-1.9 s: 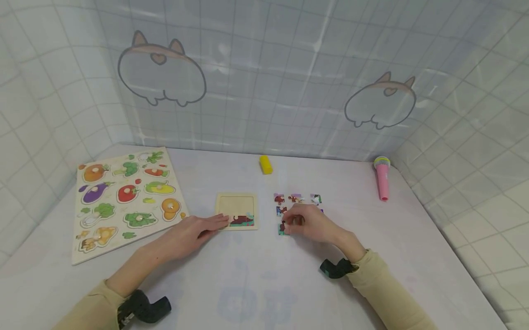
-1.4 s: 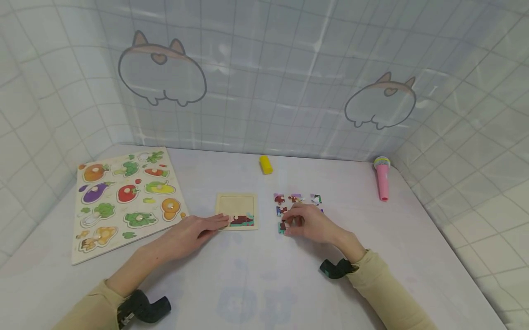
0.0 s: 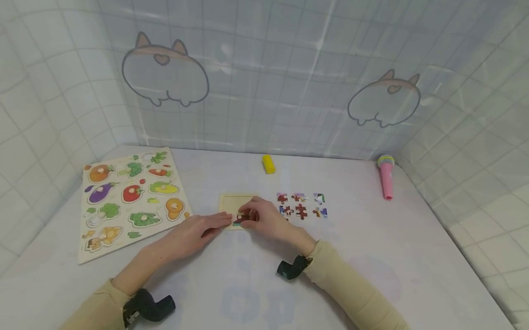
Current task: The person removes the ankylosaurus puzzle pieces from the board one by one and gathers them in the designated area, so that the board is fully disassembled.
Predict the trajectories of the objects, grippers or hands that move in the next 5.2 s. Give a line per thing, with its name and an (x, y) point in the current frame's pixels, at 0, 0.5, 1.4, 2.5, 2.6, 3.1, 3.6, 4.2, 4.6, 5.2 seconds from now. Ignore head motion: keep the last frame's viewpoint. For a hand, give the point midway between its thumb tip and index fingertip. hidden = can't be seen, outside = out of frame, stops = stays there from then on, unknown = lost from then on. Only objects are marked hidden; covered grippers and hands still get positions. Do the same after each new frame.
dark red puzzle piece with a green edge: (240, 220) (239, 220) (239, 220) (239, 220) (239, 220) (239, 219) (247, 218) (297, 214) (304, 221) (304, 227)
right hand: (232, 220) (231, 221) (230, 222) (229, 220) (229, 220) (229, 220) (241, 218) (291, 217) (298, 225) (298, 232)

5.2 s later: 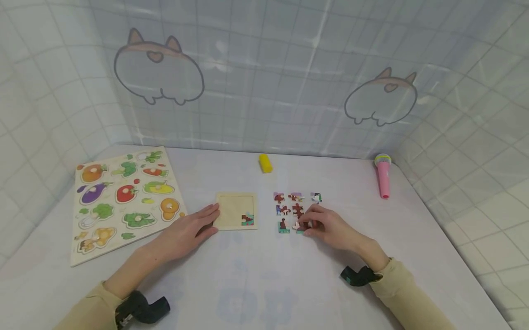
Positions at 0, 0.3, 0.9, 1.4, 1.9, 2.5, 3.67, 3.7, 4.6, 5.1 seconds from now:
right hand: (295, 232) (295, 232) (297, 231) (297, 231) (298, 230) (265, 209) (236, 223) stops

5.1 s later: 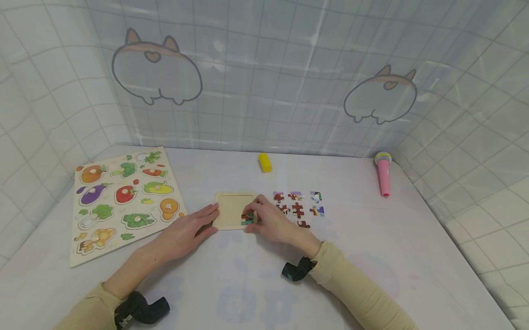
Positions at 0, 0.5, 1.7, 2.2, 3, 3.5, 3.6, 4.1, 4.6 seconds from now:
teal and red corner puzzle piece: (247, 219) (247, 219) (247, 218) (249, 218) (266, 214) (315, 212) (316, 216) (320, 225) (321, 227)
right hand: (236, 224) (236, 224) (234, 224) (237, 221) (259, 216) (306, 217) (310, 219) (313, 228) (314, 232)

